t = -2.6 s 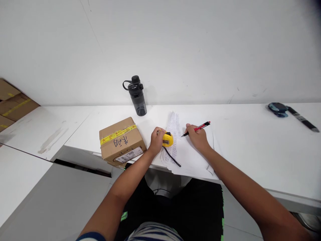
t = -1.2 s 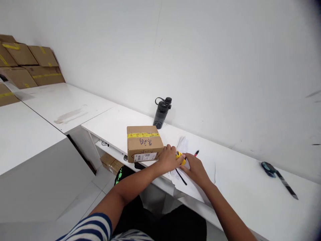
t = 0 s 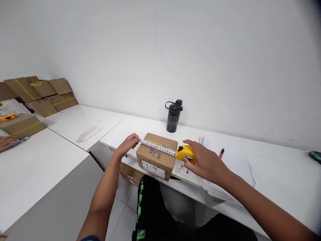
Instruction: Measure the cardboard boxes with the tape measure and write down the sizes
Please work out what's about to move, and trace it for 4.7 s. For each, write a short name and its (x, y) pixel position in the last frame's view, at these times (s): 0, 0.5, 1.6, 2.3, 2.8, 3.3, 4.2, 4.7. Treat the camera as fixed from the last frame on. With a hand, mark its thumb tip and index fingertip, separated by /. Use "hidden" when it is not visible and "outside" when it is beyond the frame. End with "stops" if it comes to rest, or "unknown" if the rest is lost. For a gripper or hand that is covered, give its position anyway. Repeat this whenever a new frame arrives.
yellow tape measure: (185, 154) (190, 143) (175, 165) (196, 164) (185, 150) (167, 140) (188, 140) (219, 167)
small cardboard box with yellow tape and white label: (157, 156) (157, 156) (157, 156) (173, 149) (160, 151) (165, 146) stops
left hand: (140, 139)/(139, 140) (152, 137)/(148, 135) (173, 133)/(169, 135) (185, 145)/(186, 145) (143, 152)/(146, 143) (157, 136)/(157, 142) (153, 139)/(151, 145) (153, 155)/(145, 166)
right hand: (187, 157)/(182, 143) (192, 148)/(187, 134) (171, 163)/(174, 154) (191, 167)/(204, 155) (183, 157)/(184, 144) (175, 142)/(162, 144) (192, 142)/(180, 138) (236, 170)/(209, 169)

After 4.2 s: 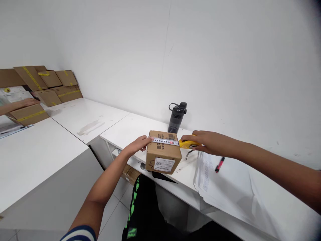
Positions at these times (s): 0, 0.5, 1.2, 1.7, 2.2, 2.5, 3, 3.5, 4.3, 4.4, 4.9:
yellow tape measure: (189, 143) (218, 174) (222, 223) (221, 154) (207, 148) stops
red and black pen: (220, 165) (220, 165) (220, 165) (220, 165) (235, 166) (238, 166) (236, 167) (237, 167) (238, 167) stops
left hand: (152, 139)/(150, 145) (152, 155)/(142, 164) (229, 228)/(223, 218) (225, 148)/(218, 151) (209, 142)/(206, 146) (209, 141)/(205, 145) (210, 143)/(206, 146) (211, 144)/(206, 148) (210, 142)/(208, 147) (209, 141)/(207, 147) (206, 140)/(204, 146)
right hand: (192, 146)/(181, 141) (234, 179)/(207, 175) (215, 234)/(221, 223) (249, 167)/(239, 155) (226, 159)/(224, 160) (227, 156)/(218, 165) (219, 159)/(219, 167) (220, 158)/(219, 166) (223, 159)/(222, 167) stops

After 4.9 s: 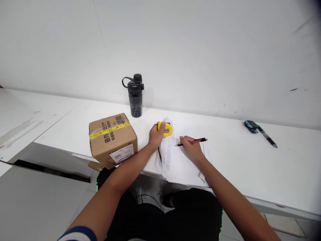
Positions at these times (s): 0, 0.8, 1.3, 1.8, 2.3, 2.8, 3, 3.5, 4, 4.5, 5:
yellow tape measure: (166, 129) (184, 155) (134, 204) (118, 171) (131, 123) (139, 126) (143, 144) (124, 145) (127, 150) stops
red and black pen: (193, 142) (188, 141) (185, 140) stops
left hand: (164, 122)/(164, 128) (191, 171)/(182, 147) (142, 235)/(117, 182) (85, 189)/(82, 185) (93, 140)/(86, 145) (83, 129)/(78, 142) (92, 107)/(91, 117) (110, 118)/(109, 123) (109, 119)/(109, 125) stops
right hand: (180, 137)/(180, 145) (189, 145)/(178, 134) (148, 212)/(152, 160) (112, 169)/(119, 153) (123, 123)/(129, 114) (137, 131)/(140, 118) (132, 149)/(142, 134) (108, 152)/(121, 141) (117, 159)/(119, 143) (117, 160)/(121, 145) (118, 160)/(122, 141)

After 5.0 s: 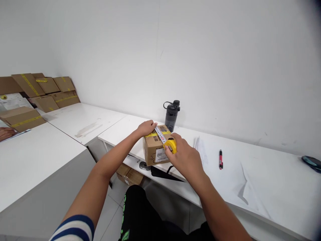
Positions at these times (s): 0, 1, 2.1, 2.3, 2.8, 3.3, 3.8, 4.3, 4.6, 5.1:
yellow tape measure: (171, 145) (170, 147) (170, 146) (170, 147) (199, 188) (226, 209) (206, 175) (192, 155) (195, 156) (196, 156)
red and black pen: (221, 159) (221, 159) (221, 159) (221, 159) (221, 159) (221, 159) (221, 159) (211, 146) (227, 160) (224, 161)
left hand: (157, 123)/(154, 128) (157, 123)/(154, 128) (157, 123)/(154, 128) (157, 122)/(154, 128) (158, 121)/(153, 127) (181, 175)/(181, 158) (215, 182)/(208, 164) (198, 158)/(197, 152) (200, 159)/(199, 153) (202, 161)/(200, 153)
right hand: (168, 146)/(171, 136) (168, 146)/(169, 139) (169, 145)/(169, 138) (169, 144)/(168, 135) (207, 180)/(208, 170) (235, 204)/(216, 200) (237, 157)/(232, 154) (216, 148)/(214, 149) (220, 147)/(209, 156) (210, 152)/(211, 160)

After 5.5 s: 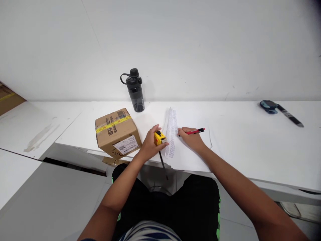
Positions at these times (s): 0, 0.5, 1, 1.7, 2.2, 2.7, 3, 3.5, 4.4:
yellow tape measure: (160, 138) (160, 139) (160, 139) (163, 139) (162, 140) (159, 141) (159, 141) (164, 149) (169, 178)
red and black pen: (192, 132) (194, 132) (195, 133) (195, 131) (197, 131) (195, 130) (196, 131) (180, 133) (180, 133)
left hand: (168, 144)/(159, 125) (168, 144)/(161, 130) (168, 144)/(162, 131) (168, 147)/(163, 132) (170, 146)/(162, 133) (165, 143)/(160, 133) (166, 145)/(160, 133) (172, 158)/(164, 140) (172, 190)/(178, 162)
right hand: (178, 129)/(180, 137) (179, 129)/(179, 137) (179, 129)/(179, 137) (181, 128)/(181, 136) (181, 129)/(181, 136) (180, 130)/(181, 137) (182, 126)/(181, 131) (188, 128)/(185, 118) (176, 168)/(168, 165)

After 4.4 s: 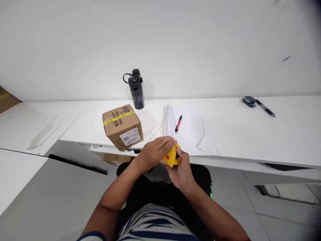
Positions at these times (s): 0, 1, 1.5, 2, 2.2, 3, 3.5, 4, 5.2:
yellow tape measure: (172, 155) (162, 144) (148, 101) (134, 108) (135, 107) (132, 143) (126, 141) (125, 139) (126, 138)
left hand: (174, 164)/(178, 142) (149, 155)/(151, 145) (96, 136)/(99, 131) (102, 139)/(107, 128) (100, 137)/(105, 132) (95, 118)/(99, 117) (107, 117)/(110, 117) (114, 123)/(113, 122) (115, 123)/(112, 116)
right hand: (177, 146)/(170, 146) (160, 147)/(166, 132) (150, 109)/(151, 93) unknown

